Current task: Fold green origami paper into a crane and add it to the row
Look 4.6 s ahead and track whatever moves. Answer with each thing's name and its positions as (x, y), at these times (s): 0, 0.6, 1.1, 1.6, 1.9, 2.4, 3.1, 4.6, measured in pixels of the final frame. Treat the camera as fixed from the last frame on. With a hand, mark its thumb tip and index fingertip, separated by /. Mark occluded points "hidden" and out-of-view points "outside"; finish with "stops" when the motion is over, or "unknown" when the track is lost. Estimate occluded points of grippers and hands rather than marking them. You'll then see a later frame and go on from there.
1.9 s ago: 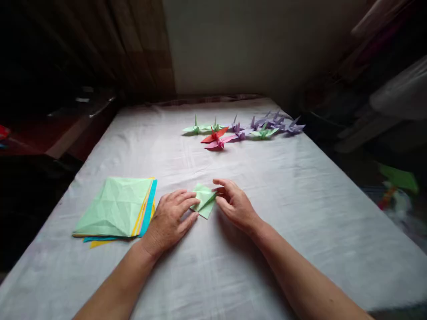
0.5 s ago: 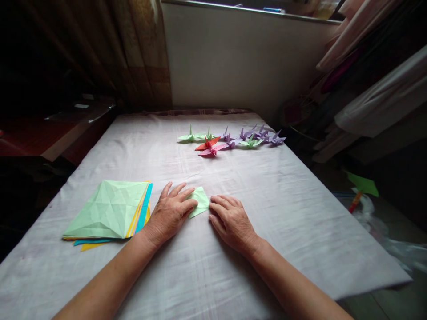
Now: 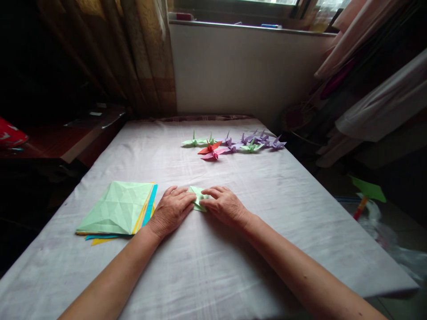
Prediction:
left hand: (192, 204)/(197, 199) (189, 197)/(193, 198) (190, 205)/(196, 199) (194, 213)/(198, 202) (194, 213)/(199, 202) (196, 213)/(198, 201) (195, 213)/(198, 201) (186, 209)/(192, 197)
right hand: (206, 204)/(200, 204) (198, 194)/(194, 193) (196, 188)/(193, 185) (191, 188)/(193, 172) (191, 185)/(191, 169) (192, 184)/(191, 170) (188, 179)/(190, 166) (202, 178)/(195, 173)

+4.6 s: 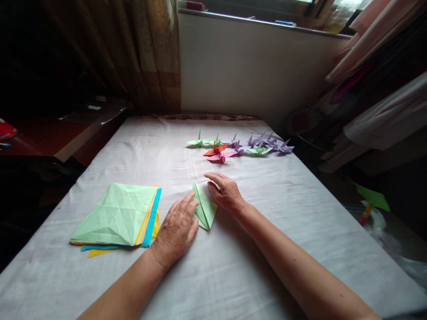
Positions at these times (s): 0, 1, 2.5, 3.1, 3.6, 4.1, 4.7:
light green folded origami paper: (204, 207) (204, 216) (201, 216) (203, 211) stops
stack of green, blue and yellow paper sheets: (119, 216) (119, 216) (119, 216) (118, 216) (126, 215) (116, 213) (106, 213)
left hand: (194, 217)/(199, 203) (195, 231)/(205, 205) (183, 209)/(183, 188) (143, 203)/(140, 202) (158, 201)/(152, 199) (148, 207)/(146, 198) (131, 204)/(132, 202)
right hand: (210, 183)/(202, 176) (217, 206)/(210, 208) (213, 210)/(207, 205) (217, 206)/(212, 204) (217, 206)/(211, 204) (218, 207)/(213, 199) (219, 206)/(213, 199)

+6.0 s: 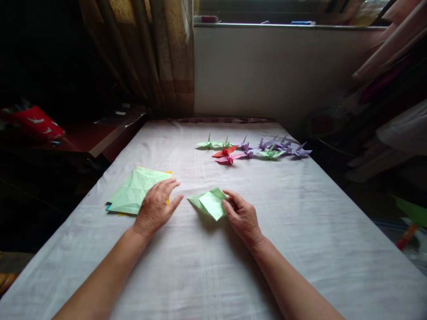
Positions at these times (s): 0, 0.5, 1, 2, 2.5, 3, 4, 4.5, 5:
light green folded origami paper: (209, 204) (206, 211) (205, 213) (207, 213) (207, 213) (208, 213) (204, 215) stops
left hand: (181, 196)/(181, 183) (194, 216)/(202, 209) (199, 222)/(204, 210) (194, 211)/(198, 210) (194, 208)/(196, 210) (203, 212)/(199, 210) (203, 210)/(205, 207) (199, 210)/(205, 207) (199, 216)/(207, 209)
right hand: (224, 200)/(221, 192) (223, 200)/(219, 191) (215, 210)/(211, 209) (220, 208)/(216, 212) (220, 207)/(217, 211) (219, 205)/(217, 211) (216, 208)/(210, 208) (210, 213)/(207, 208) (212, 212)/(211, 207)

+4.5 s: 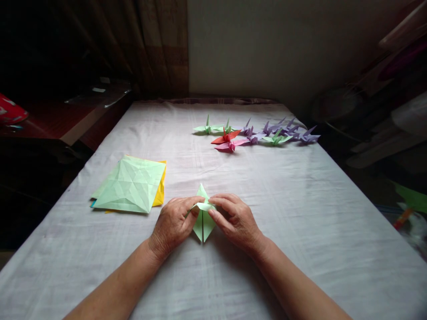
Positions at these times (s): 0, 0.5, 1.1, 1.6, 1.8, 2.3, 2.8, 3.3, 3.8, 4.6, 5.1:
light green folded origami paper: (203, 213) (205, 212) (208, 210) (207, 206) (207, 207) (209, 203) (211, 207) (210, 209) (211, 206) (210, 207) (204, 208)
left hand: (198, 207)/(205, 202) (199, 213)/(207, 204) (199, 208)/(203, 195) (199, 200)/(194, 202) (197, 197)/(191, 203) (200, 206)/(201, 202) (197, 200)/(203, 190) (198, 204)/(203, 194) (211, 222)/(204, 194) (198, 207)/(203, 194) (198, 200)/(203, 195)
right hand: (211, 209)/(207, 203) (213, 208)/(212, 202) (217, 206)/(215, 190) (216, 197)/(212, 199) (215, 197)/(209, 195) (218, 196)/(210, 191) (225, 195)/(216, 194) (223, 197)/(212, 196) (217, 193)/(220, 202) (216, 200)/(211, 199) (212, 199)/(206, 199)

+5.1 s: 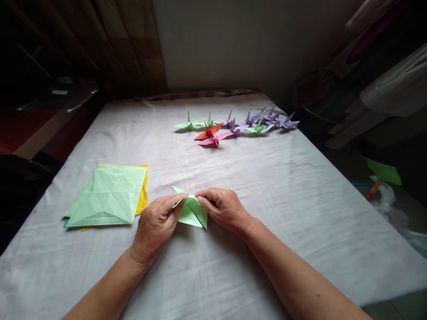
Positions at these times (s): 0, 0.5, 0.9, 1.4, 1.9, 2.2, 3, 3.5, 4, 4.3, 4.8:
light green folded origami paper: (191, 210) (189, 211) (188, 210) (187, 210) (187, 210) (186, 210) (185, 207) (182, 207) (183, 206) stops
left hand: (183, 203)/(189, 197) (182, 206)/(191, 199) (190, 213)/(190, 194) (189, 206)/(190, 203) (181, 197)/(189, 197) (180, 194)/(189, 193) (180, 204)/(183, 203) (173, 210)/(175, 203) (171, 211)/(177, 200) (175, 210)/(180, 203) (181, 201)/(183, 197)
right hand: (199, 199)/(194, 200) (196, 202)/(192, 199) (198, 200)/(194, 199) (192, 203)/(190, 200) (193, 201)/(192, 201) (193, 202)/(191, 201) (189, 204)/(186, 199) (192, 200)/(194, 206) (185, 198)/(189, 204) stops

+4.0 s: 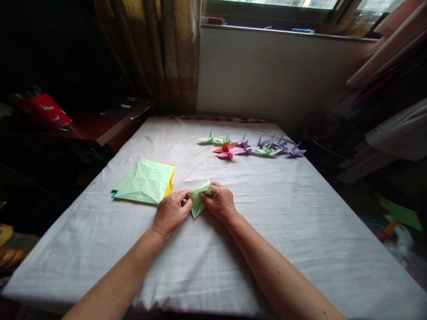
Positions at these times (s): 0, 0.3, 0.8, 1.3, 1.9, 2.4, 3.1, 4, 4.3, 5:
light green folded origami paper: (199, 199) (200, 199) (201, 200) (203, 201) (202, 197) (202, 196) (204, 195) (204, 190) stops
left hand: (190, 200)/(195, 194) (194, 198)/(198, 195) (200, 192)/(200, 192) (203, 193)/(203, 194) (203, 194)/(201, 196) (203, 194)/(200, 198) (200, 194)/(202, 194) (200, 193)/(199, 191) (197, 192)/(200, 190) (197, 190)/(200, 192)
right hand: (201, 194)/(203, 199) (201, 191)/(202, 196) (202, 192)/(201, 194) (206, 191)/(203, 192) (208, 192)/(206, 186) (209, 187)/(208, 189) (212, 184)/(211, 188) (214, 181)/(213, 184) (211, 182)/(211, 185) (208, 187)/(208, 185)

